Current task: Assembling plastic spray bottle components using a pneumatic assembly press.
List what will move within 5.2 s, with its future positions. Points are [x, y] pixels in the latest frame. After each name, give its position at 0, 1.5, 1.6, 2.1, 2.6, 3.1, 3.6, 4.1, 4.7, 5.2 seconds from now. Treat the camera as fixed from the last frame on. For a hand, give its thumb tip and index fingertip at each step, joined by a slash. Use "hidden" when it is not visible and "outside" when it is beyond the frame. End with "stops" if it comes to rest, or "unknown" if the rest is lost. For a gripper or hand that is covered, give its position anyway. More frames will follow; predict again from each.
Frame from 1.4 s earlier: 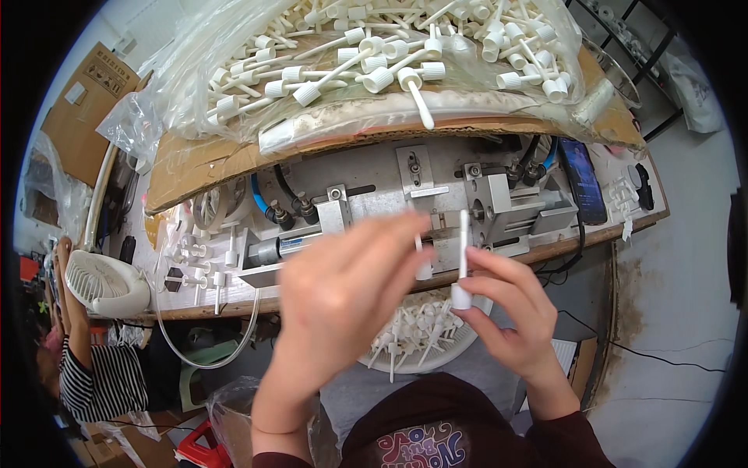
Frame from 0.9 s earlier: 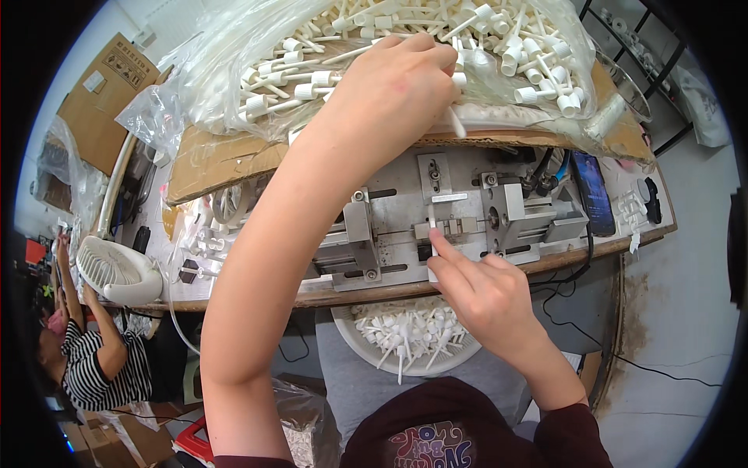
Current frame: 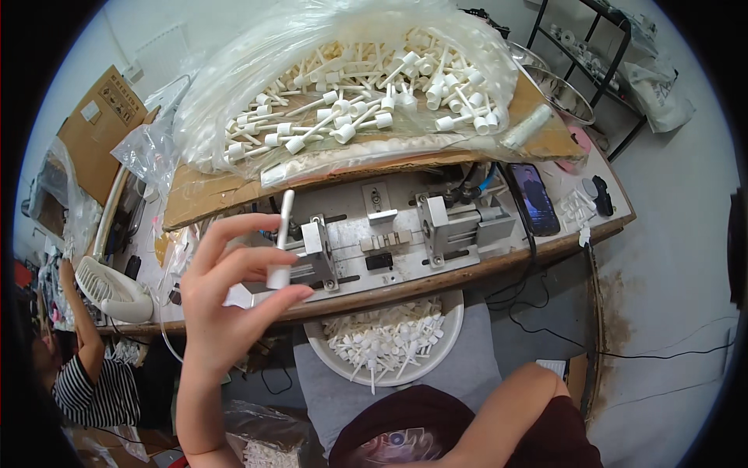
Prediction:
white plastic cap with stem: [282, 243] [370, 256] [375, 253] [380, 242] [377, 241] hidden hidden hidden hidden hidden
white plastic cap with stem: hidden hidden hidden hidden hidden [399, 301] [380, 261] [376, 245] hidden hidden
white plastic cap with stem: hidden hidden hidden hidden hidden hidden [454, 274] [443, 288] [381, 260] [376, 242]
white plastic cap with stem: hidden hidden hidden hidden hidden hidden hidden hidden [465, 301] [445, 305]
bunch of white stemmed caps: hidden hidden [351, 121] [378, 101] [451, 72] [405, 252] [456, 253] [459, 256] [472, 251] [465, 257]
left hand: [301, 293]/[283, 259] [381, 306]/[377, 282] [384, 299]/[380, 278] [388, 289]/[386, 268] [390, 291]/[385, 265] [400, 326]/[385, 286] [381, 299]/[381, 270] [385, 293]/[382, 269] [388, 303]/[387, 275] [393, 298]/[391, 271]
right hand: outside [376, 120]/[359, 95] [371, 128]/[355, 102] [381, 112]/[378, 95] [415, 92]/[420, 84] [400, 292]/[388, 266] [433, 275]/[437, 244] [437, 284]/[433, 263] [451, 279]/[450, 260] [441, 286]/[448, 279]

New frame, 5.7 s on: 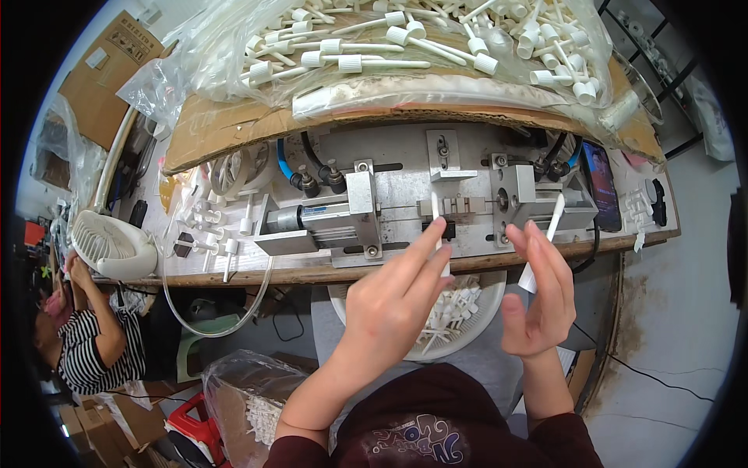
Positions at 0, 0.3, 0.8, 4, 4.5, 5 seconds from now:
white plastic cap with stem: [438, 225] [441, 209] [441, 260] hidden hidden hidden
bunch of white stemmed caps: [545, 243] [540, 262] [453, 232] hidden hidden hidden
left hand: [445, 283]/[448, 252] [445, 265]/[450, 237] [438, 312]/[443, 286] unknown
right hand: [495, 278]/[520, 243] [498, 287]/[537, 259] [463, 272]/[463, 248] [420, 359]/[416, 351] [409, 354]/[403, 336] [400, 352]/[394, 340]

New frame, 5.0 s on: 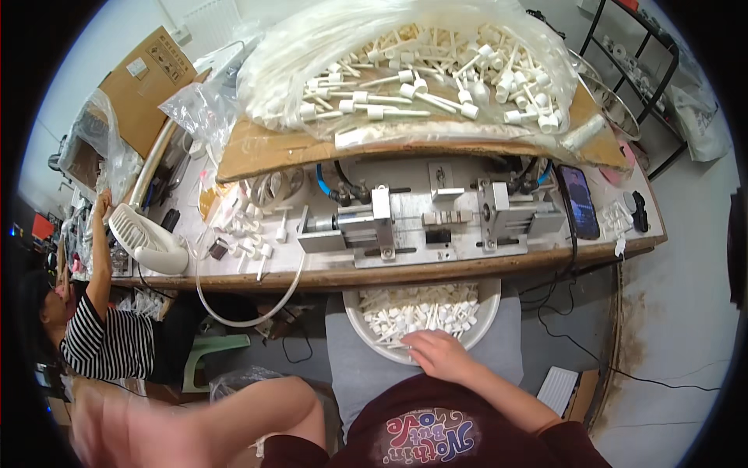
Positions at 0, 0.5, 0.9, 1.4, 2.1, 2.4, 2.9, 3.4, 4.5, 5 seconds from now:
white plastic cap with stem: hidden hidden hidden [450, 256] [454, 240] [443, 227] [442, 219] [442, 217] hidden hidden
white plastic cap with stem: hidden hidden hidden [453, 233] [402, 272] [396, 275] [394, 276] [394, 275] [422, 274] [443, 226]
white plastic cap with stem: [392, 112] [390, 100] [400, 95] [449, 222] [387, 263] [375, 270] [371, 271] [373, 271] [403, 275] [392, 275]
right hand: [411, 353]/[405, 342] [414, 361]/[410, 352] [414, 361]/[409, 352] [445, 295]/[458, 280] [460, 274]/[462, 255] [456, 266]/[454, 253] [459, 265]/[453, 250] [457, 264]/[453, 252] [445, 320]/[436, 299] [455, 267]/[454, 252]

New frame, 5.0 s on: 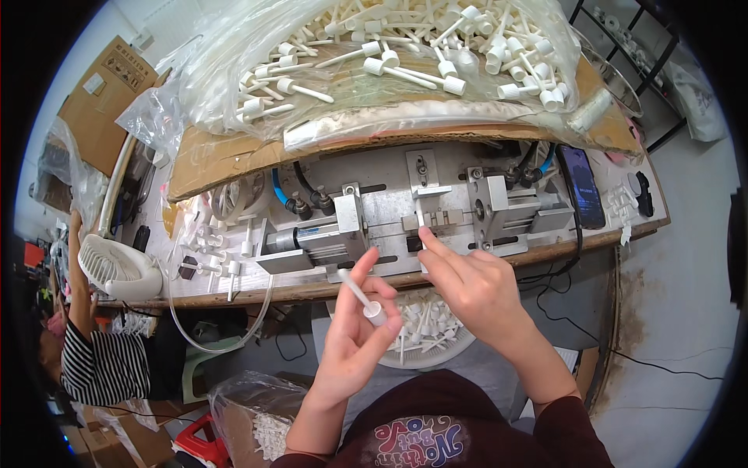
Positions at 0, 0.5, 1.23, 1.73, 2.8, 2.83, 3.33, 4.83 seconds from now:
white plastic cap with stem: [363, 298] [386, 287] [421, 225] [420, 221] hidden hidden hidden hidden
white plastic cap with stem: [394, 73] [394, 73] [383, 73] [413, 70] [411, 292] [407, 281] [426, 221] hidden
white plastic cap with stem: hidden hidden hidden hidden [496, 255] [495, 256] [504, 293] [421, 224]
white plastic cap with stem: hidden hidden hidden hidden [496, 242] [496, 243] [498, 273] [503, 262]
left hand: [394, 315]/[374, 256] [399, 327]/[387, 292] [424, 271]/[429, 249] [424, 272]/[426, 249] [404, 327]/[405, 292] [409, 325]/[405, 289] [431, 270]/[433, 246] [425, 274]/[429, 252]
right hand: [439, 277]/[437, 261] [431, 268]/[430, 247] [392, 81]/[397, 71] [413, 77]/[404, 59] [485, 264]/[489, 238] [489, 260]/[494, 232] [498, 289]/[500, 257] [488, 296]/[502, 254]

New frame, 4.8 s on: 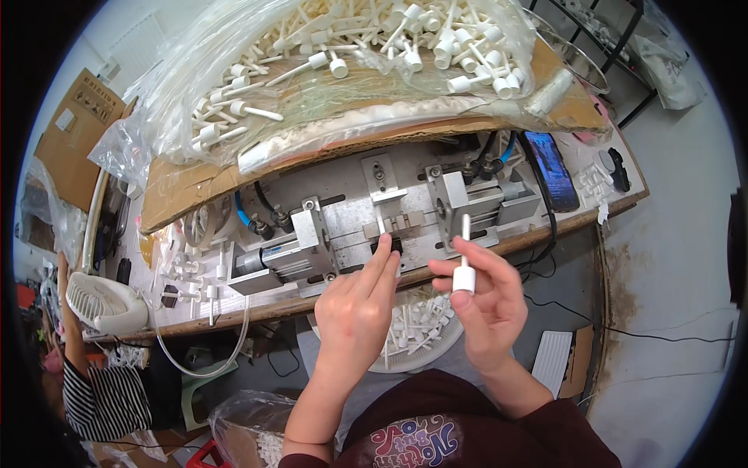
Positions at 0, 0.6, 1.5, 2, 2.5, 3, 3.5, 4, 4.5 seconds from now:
white plastic cap with stem: [465, 260] [431, 262] [385, 229] [387, 252] hidden hidden hidden hidden hidden
white plastic cap with stem: [337, 64] [337, 64] [337, 64] [339, 72] [373, 89] [390, 168] [408, 272] [385, 232] [384, 227]
white plastic cap with stem: [302, 68] [302, 68] [302, 68] [315, 50] [336, 93] [367, 158] [404, 244] [338, 272] [352, 268]
left hand: [392, 280]/[393, 258] [394, 280]/[395, 258] [268, 108]/[278, 75] [357, 80]/[337, 64] [362, 88]/[351, 78] [409, 138]/[410, 109] [394, 286]/[386, 268] [365, 309]/[344, 285] [369, 306]/[355, 283]
right hand: [454, 296]/[463, 252] [427, 302]/[433, 275] [410, 280]/[404, 268] [398, 301]/[396, 284] [384, 326]/[384, 299] [409, 271]/[434, 231] [398, 309]/[407, 288] [407, 281]/[406, 268] [407, 280]/[405, 269]

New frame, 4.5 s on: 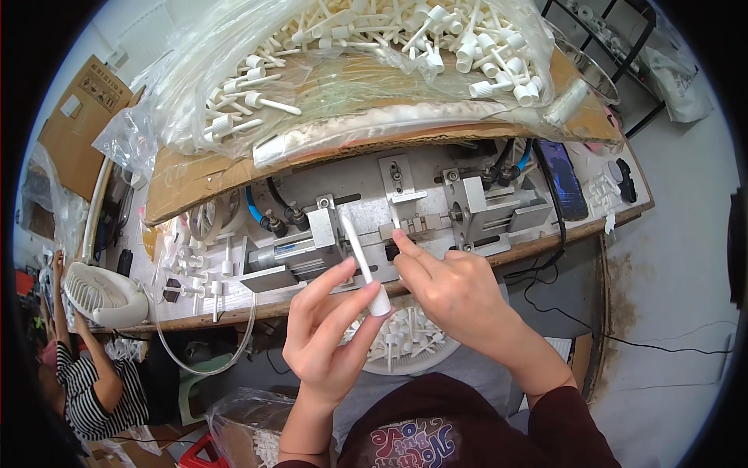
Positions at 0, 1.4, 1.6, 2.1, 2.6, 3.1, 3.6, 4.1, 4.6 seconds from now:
white plastic cap with stem: hidden hidden hidden [224, 175] [224, 175] [243, 168] [303, 109] [314, 98] [309, 170]
bunch of white stemmed caps: hidden hidden hidden hidden [233, 119] [329, 79] [372, 89] [395, 75] [469, 60]
large clear bag of white parts: [353, 61] [353, 61] [353, 61] [353, 46] [346, 45] [352, 31] stops
left hand: [381, 309]/[370, 285] [410, 340]/[403, 308] [229, 274]/[205, 249] [167, 141]/[175, 136] [166, 142]/[163, 145] [228, 175]/[242, 149] [291, 120]/[283, 116] [307, 86]/[304, 80] [326, 195]/[316, 169]
right hand: [419, 283]/[418, 272] [178, 117]/[197, 103] [183, 111]/[190, 109] [177, 137]/[190, 96] [239, 134]/[235, 107] [335, 105]/[321, 76] [355, 100]/[359, 47] [394, 86]/[395, 61] [448, 63]/[448, 36]

